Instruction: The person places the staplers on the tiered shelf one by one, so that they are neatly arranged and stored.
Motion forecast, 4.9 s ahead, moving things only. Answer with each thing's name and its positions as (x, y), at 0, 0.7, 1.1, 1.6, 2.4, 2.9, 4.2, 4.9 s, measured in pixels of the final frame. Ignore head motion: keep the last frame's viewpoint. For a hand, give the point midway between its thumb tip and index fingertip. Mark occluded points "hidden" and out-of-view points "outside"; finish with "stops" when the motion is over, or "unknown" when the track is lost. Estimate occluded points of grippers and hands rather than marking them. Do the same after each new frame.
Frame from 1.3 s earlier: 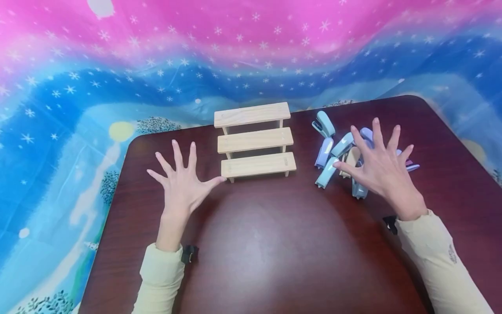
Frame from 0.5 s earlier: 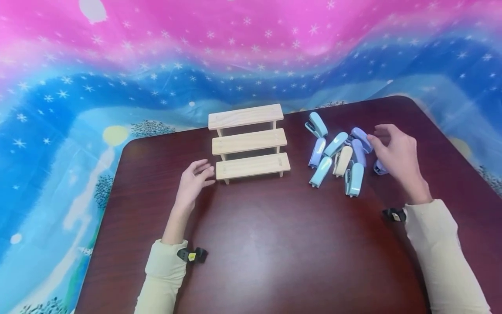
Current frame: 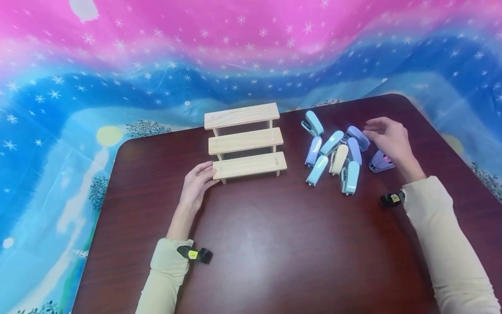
lavender stapler: (358, 137) (356, 136) (359, 127) (343, 102) (285, 97) (273, 101) stops
right hand: (369, 126) (361, 134) (364, 128) (348, 93) (288, 90) (273, 94) (351, 110) (376, 133)

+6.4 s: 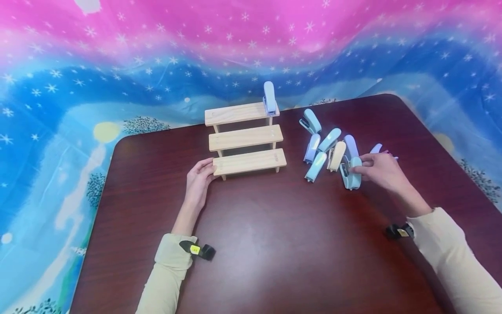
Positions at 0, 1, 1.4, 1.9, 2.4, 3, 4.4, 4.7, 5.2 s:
mint green stapler: (352, 174) (370, 149) (365, 134) (351, 117) (335, 108) (312, 96) (256, 95) (250, 98) (244, 102)
right hand: (357, 166) (375, 139) (371, 124) (356, 106) (339, 96) (316, 84) (259, 86) (251, 89) (243, 94)

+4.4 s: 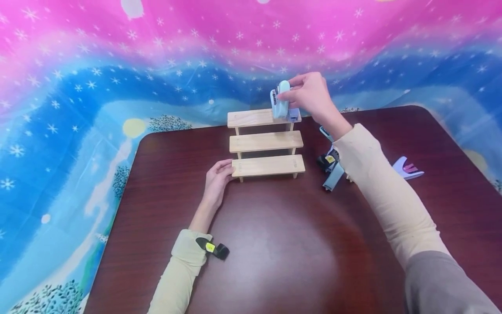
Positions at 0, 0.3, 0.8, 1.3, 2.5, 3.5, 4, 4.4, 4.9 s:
mint green stapler: (281, 100) (274, 103) (267, 106) stops
right hand: (284, 91) (276, 94) (268, 98) (267, 99) (349, 116) (383, 134) (377, 144) (376, 150) (377, 154)

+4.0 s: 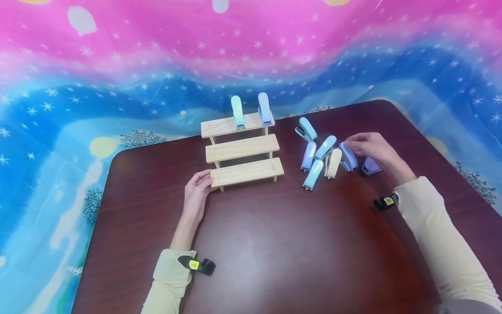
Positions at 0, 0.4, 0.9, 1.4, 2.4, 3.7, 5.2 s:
lavender stapler: (348, 156) (348, 156) (347, 157) (348, 154) (336, 111) (290, 89) (227, 98)
right hand: (349, 141) (348, 146) (349, 150) (352, 148) (343, 99) (294, 76) (229, 91)

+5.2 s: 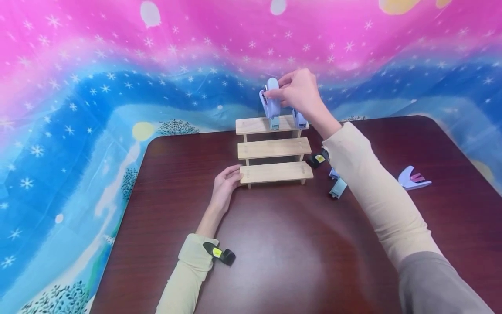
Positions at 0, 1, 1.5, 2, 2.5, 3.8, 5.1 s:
lavender stapler: (271, 98) (250, 116) (247, 115) stops
right hand: (271, 90) (249, 113) (247, 109) (253, 103) (315, 119) (377, 148) (369, 147)

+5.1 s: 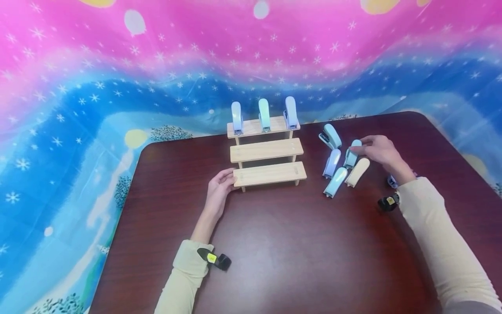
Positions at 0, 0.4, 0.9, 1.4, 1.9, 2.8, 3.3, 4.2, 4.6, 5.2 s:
pale blue stapler: (353, 154) (357, 153) (364, 137) (342, 136) (310, 141) (301, 139) stops
lavender stapler with pink inside: (392, 181) (392, 181) (392, 181) (392, 181) (392, 181) (392, 181) (392, 181) (392, 181) (392, 181) (406, 179)
right hand: (360, 145) (364, 146) (373, 128) (350, 127) (316, 130) (305, 132) (306, 130) (363, 131) (391, 142) (409, 169)

